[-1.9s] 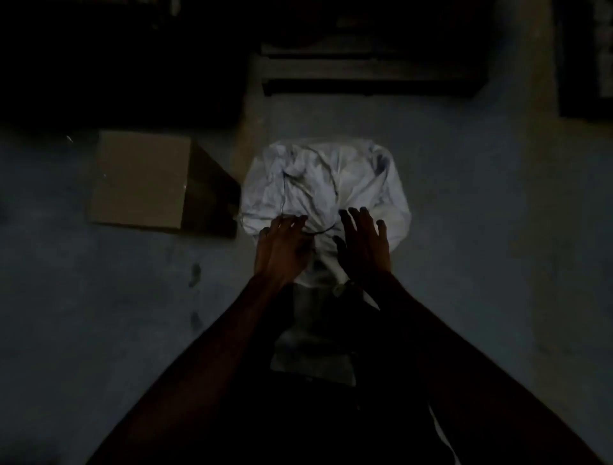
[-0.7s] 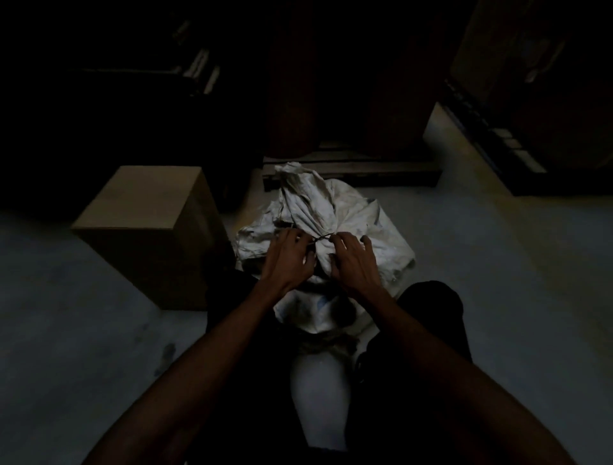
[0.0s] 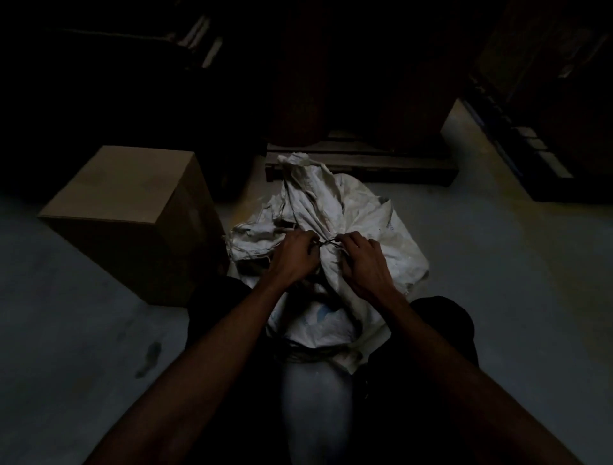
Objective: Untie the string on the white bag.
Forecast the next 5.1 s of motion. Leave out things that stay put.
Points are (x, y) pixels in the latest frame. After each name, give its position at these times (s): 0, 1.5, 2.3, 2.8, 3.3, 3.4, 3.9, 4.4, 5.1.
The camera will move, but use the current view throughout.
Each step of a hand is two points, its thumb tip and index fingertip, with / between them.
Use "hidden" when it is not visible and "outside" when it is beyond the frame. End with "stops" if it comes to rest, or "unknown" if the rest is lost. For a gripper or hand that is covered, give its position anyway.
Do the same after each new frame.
short dark string: (328, 242) (338, 248) (329, 237) (325, 236) (326, 237) (326, 235) (325, 239) (329, 239) (339, 237)
left hand: (314, 247)/(313, 249) (337, 250)/(326, 249) (323, 235)/(316, 223) (322, 233)/(310, 211) (320, 233)/(309, 218) (322, 231)/(309, 219) (321, 234)/(309, 220) (325, 239)/(326, 233) (335, 242)/(334, 239)
right hand: (344, 257)/(337, 240) (350, 252)/(344, 248) (341, 242)/(337, 233) (330, 237)/(329, 238) (336, 237)/(335, 236) (338, 236)/(336, 233) (337, 248)/(333, 238) (340, 246)/(334, 236) (345, 238)/(342, 236)

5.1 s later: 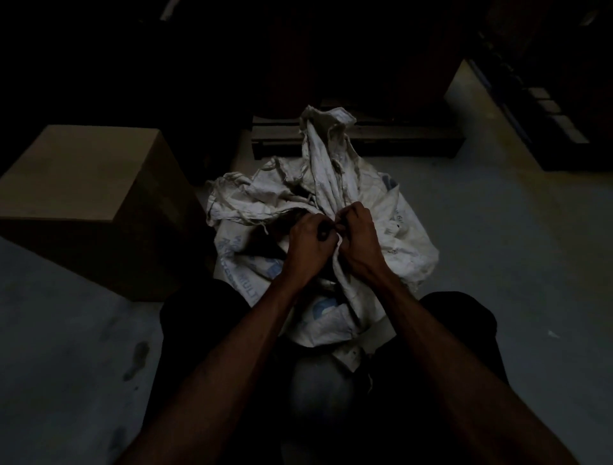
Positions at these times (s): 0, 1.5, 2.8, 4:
left hand: (332, 233)/(329, 229) (334, 222)/(329, 226) (327, 212)/(326, 207) (330, 233)/(322, 233)
right hand: (343, 228)/(340, 225) (347, 219)/(344, 215) (352, 210)/(351, 207) (354, 219)/(354, 216)

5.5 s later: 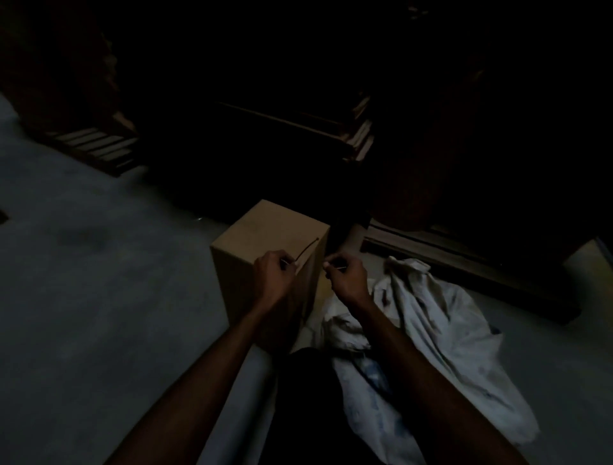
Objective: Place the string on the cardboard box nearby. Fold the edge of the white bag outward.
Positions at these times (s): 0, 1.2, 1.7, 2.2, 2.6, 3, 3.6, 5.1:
white woven sack: (426, 350) (426, 350) (424, 364) (425, 364) (428, 369) (428, 391) (428, 387) (450, 397)
short dark string: (305, 250) (277, 252) stops
left hand: (296, 263)/(295, 266) (348, 303)/(348, 295) (416, 358)/(413, 346) (442, 342)/(433, 321) (457, 325)/(461, 320) (470, 290)/(461, 232) (487, 260)/(481, 261) (578, 246)/(575, 230)
right hand: (327, 262)/(325, 264) (362, 305)/(361, 298) (433, 369)/(440, 343) (451, 370)/(458, 341) (466, 334)/(475, 325) (496, 346)/(489, 335) (539, 331)/(519, 321) (551, 268)/(577, 232)

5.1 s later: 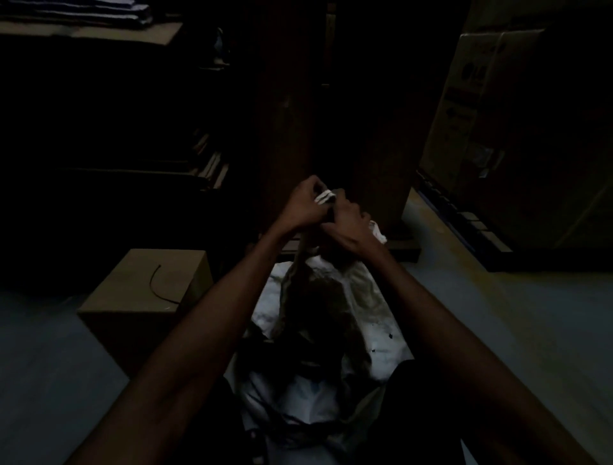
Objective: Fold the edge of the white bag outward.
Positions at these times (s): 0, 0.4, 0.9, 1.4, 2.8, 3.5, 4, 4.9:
white woven sack: (321, 340) (324, 340) (322, 334) (319, 332) (345, 337) (344, 343) (336, 350) (335, 355)
left hand: (332, 205)/(326, 196) (314, 274)/(314, 262) (312, 242)/(313, 229) (308, 260)/(309, 245) (322, 243)/(331, 229) (330, 239)/(323, 240) (332, 249)/(329, 262) (330, 258)/(327, 261)
right hand: (321, 223)/(332, 197) (340, 235)/(332, 225) (347, 237)/(350, 198) (345, 221)/(345, 225) (330, 226)/(333, 239) (340, 246)/(342, 244) (335, 257)/(345, 268) (361, 268)/(362, 268)

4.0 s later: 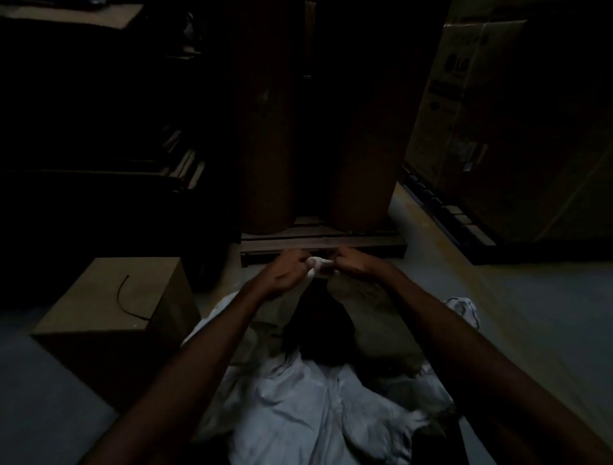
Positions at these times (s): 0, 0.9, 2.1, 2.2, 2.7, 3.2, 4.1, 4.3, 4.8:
white woven sack: (321, 369) (321, 372) (311, 373) (312, 376) (307, 377) (300, 380) (311, 373) (296, 371) (300, 376)
left hand: (314, 258)/(312, 270) (313, 266)/(311, 268) (339, 263)/(336, 274) (336, 264)/(337, 271) (355, 283)/(356, 282) (357, 267)/(346, 269) (347, 275)/(337, 280) (344, 275)/(346, 269) (370, 288)/(363, 294)
right hand: (318, 265)/(329, 276) (347, 275)/(348, 274) (352, 287)/(371, 278) (359, 292)/(368, 287) (357, 311)/(348, 304) (359, 290)/(369, 307) (361, 304)/(383, 310) (372, 278)/(365, 293) (360, 309)/(365, 314)

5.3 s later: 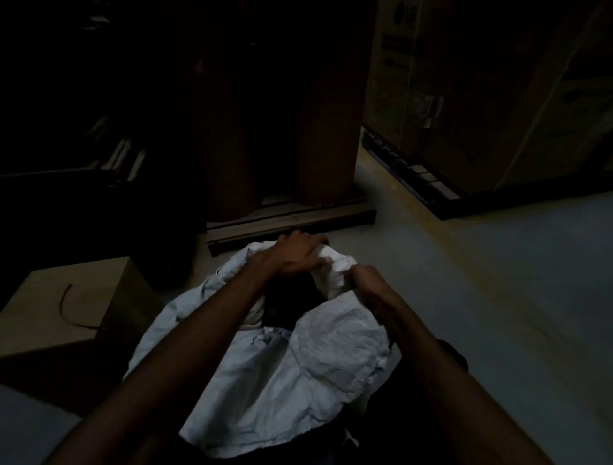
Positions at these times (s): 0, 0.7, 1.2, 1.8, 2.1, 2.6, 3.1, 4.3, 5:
left hand: (327, 260)/(324, 248) (338, 257)/(330, 247) (314, 280)/(320, 246) (327, 279)/(323, 261) (323, 290)/(323, 280) (315, 284)/(317, 256) (309, 274)/(310, 254) (285, 257)/(281, 258) (265, 249)/(265, 248)
right hand: (344, 275)/(344, 279) (338, 273)/(363, 273) (315, 290)/(318, 291) (318, 283)/(346, 265) (319, 285)/(340, 279) (335, 302)/(337, 293) (318, 289)/(329, 266) (284, 258)/(295, 256) (266, 264)/(268, 242)

